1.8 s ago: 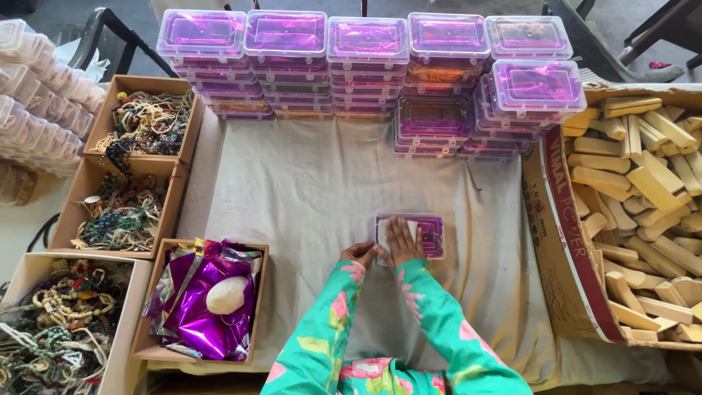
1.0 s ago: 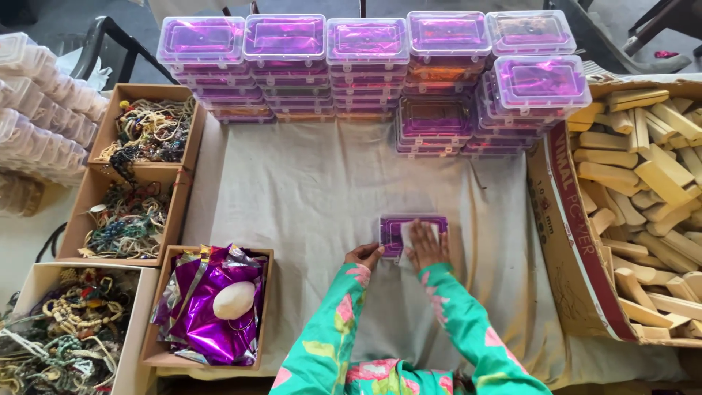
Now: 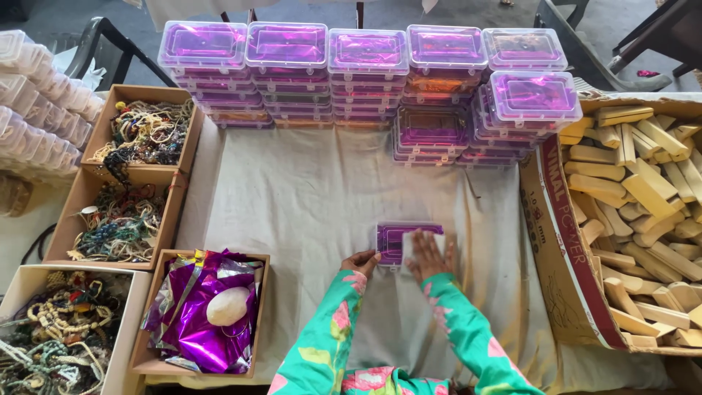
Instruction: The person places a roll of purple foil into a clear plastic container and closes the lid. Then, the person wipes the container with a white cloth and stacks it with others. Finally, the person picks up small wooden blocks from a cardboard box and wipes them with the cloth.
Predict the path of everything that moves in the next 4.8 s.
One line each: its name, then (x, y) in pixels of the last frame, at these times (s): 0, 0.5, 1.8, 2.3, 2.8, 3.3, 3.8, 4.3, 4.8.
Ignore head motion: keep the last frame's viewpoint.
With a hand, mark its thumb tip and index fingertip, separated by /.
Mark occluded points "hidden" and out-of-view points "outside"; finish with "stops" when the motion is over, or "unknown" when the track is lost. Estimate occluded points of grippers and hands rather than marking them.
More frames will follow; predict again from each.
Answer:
clear plastic container with purple foil: (408, 244) (406, 243) (399, 242) (404, 246) (410, 248) (426, 160) (424, 127) (432, 123) (426, 119)
small white cloth: (421, 249) (408, 253) (414, 238) (434, 258) (446, 271) (445, 252) (439, 256) stops
left hand: (378, 255)/(375, 252) (376, 255)/(372, 251) (371, 254)/(366, 249) (381, 264)/(390, 243) (408, 258)/(425, 242) (428, 187)/(430, 160) (427, 148)/(440, 130) (434, 142)/(449, 122) (398, 281)/(400, 251)
right hand: (406, 260)/(414, 233) (397, 264)/(401, 237) (397, 254)/(408, 225) (440, 275)/(432, 251) (447, 282)/(451, 260) (446, 302)/(448, 281) (444, 270)/(444, 248) stops

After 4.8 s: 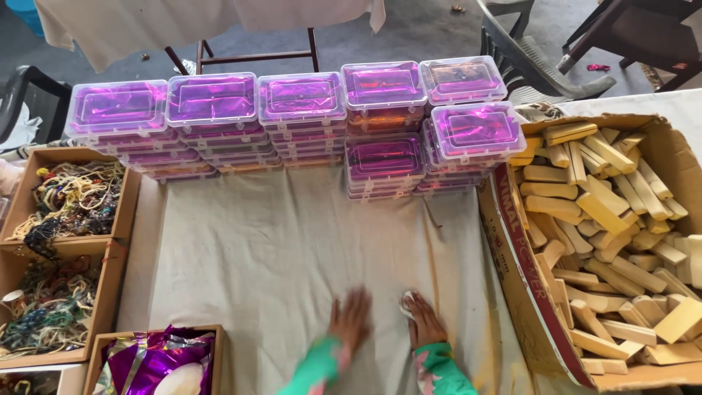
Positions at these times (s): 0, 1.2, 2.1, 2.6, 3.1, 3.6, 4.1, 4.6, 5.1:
small white cloth: (407, 306) (399, 329) (398, 317) (402, 320) (405, 324) stops
small wooden block: hidden hidden hidden hidden hidden hidden (588, 288) (581, 287) (551, 295)
small grooved wooden block: hidden hidden hidden hidden hidden (612, 273) (597, 257) (606, 267) (569, 285)
left hand: (369, 327)/(367, 295) (402, 337)/(398, 328) (393, 318)/(390, 318) (395, 322)/(392, 322) (397, 327)/(395, 326) (397, 325)/(395, 322) (397, 326)/(395, 323) (401, 327)/(392, 333) (397, 319)/(385, 330)
right hand: (415, 319)/(411, 298) (427, 337)/(422, 321) (638, 293)/(648, 277) (604, 291)/(613, 266) (619, 262)/(656, 248) (539, 292)/(546, 262) (583, 266)/(590, 248) (577, 271)/(581, 259) (558, 281)/(540, 260)

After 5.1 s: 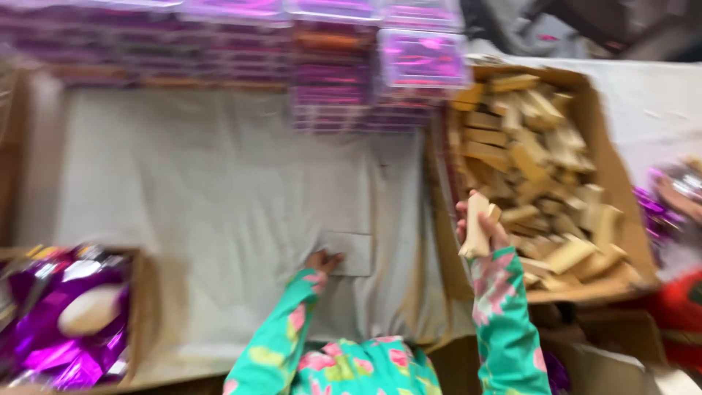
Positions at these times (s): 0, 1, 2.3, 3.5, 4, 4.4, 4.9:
small white cloth: (347, 252) (305, 267) (353, 273) (364, 276) (363, 280) (355, 277) (353, 279)
small wooden block: (476, 224) (301, 230) (301, 230) (301, 230) (301, 230) (301, 230) (291, 229)
small grooved wooden block: (493, 214) (295, 213) stops
left hand: (337, 246)/(325, 256) (309, 284)/(309, 275) outside unknown
right hand: (483, 210)/(471, 193) (302, 287)/(312, 246) (359, 271)/(360, 253) (368, 271)/(372, 257) (366, 276)/(371, 260) (361, 275)/(365, 261) (361, 270)/(359, 260)

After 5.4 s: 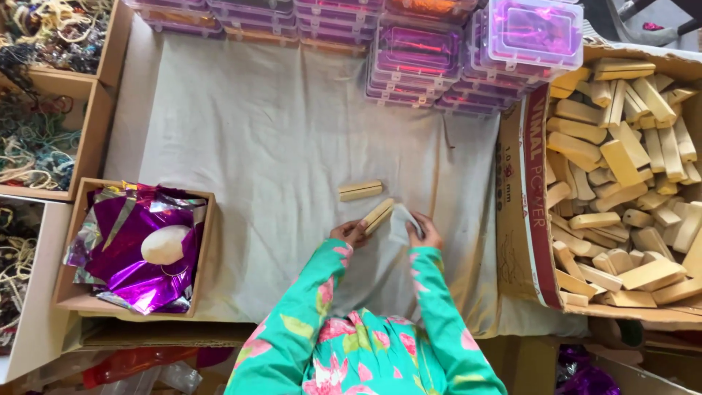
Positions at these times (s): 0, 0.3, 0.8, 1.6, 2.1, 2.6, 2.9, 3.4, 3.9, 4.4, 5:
small white cloth: (404, 223) (382, 216) (390, 201) (391, 202) (396, 201) (390, 202) (385, 213) (382, 215) (393, 200) stops
right hand: (404, 228)/(415, 213) (390, 235)/(373, 217) (399, 227)/(383, 210) (400, 224)/(386, 205) (403, 221)/(393, 206) (400, 223)/(389, 206) (396, 232)/(385, 217) (397, 235)/(380, 218) (402, 222)/(390, 205) (406, 222)/(394, 205) (401, 225)/(387, 205)

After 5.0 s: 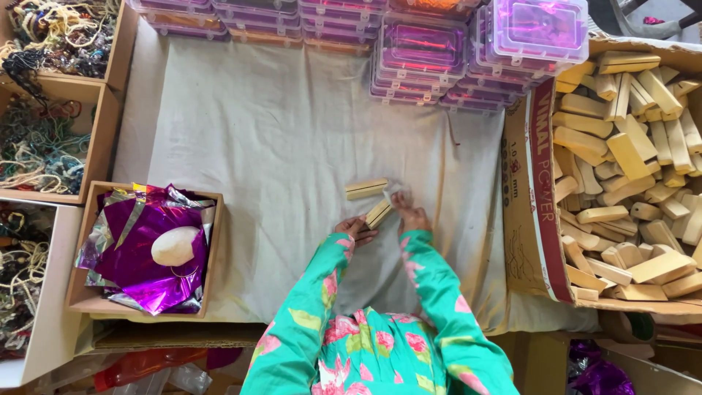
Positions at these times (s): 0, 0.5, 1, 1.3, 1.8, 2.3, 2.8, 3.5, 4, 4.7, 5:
small white cloth: (395, 200) (395, 200) (393, 203) (392, 200) (396, 203) (378, 208) (377, 210) (397, 199) (395, 198) (393, 203) (378, 213)
left hand: (362, 217)/(367, 219) (363, 217)/(368, 218) (368, 219)/(370, 218) (369, 223)/(370, 217) stops
right hand: (403, 220)/(388, 200) (404, 218)/(390, 199) (400, 222)/(385, 204) (405, 219)/(391, 204) (407, 227)/(396, 207) (394, 232)/(378, 211) (378, 227)/(375, 214) (401, 219)/(391, 204) (407, 214)/(396, 201) (403, 216)/(390, 206) (395, 227)/(382, 216)

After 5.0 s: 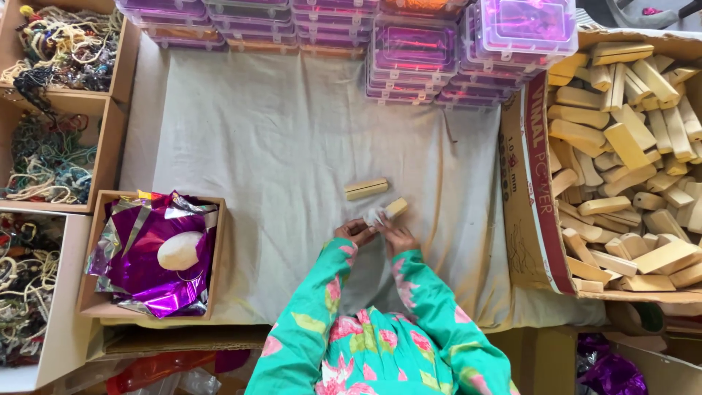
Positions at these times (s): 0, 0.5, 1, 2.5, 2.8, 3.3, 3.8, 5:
small white cloth: (376, 217) (375, 217) (392, 200) (373, 224) (389, 207) (387, 213) (387, 220) (393, 210)
right hand: (393, 230)/(380, 220) (392, 228)/(378, 219) (406, 212)/(401, 196) (396, 235)/(378, 220) (401, 225)/(385, 211) (403, 223)/(390, 210) (401, 228)/(389, 216) (406, 223)/(392, 214)

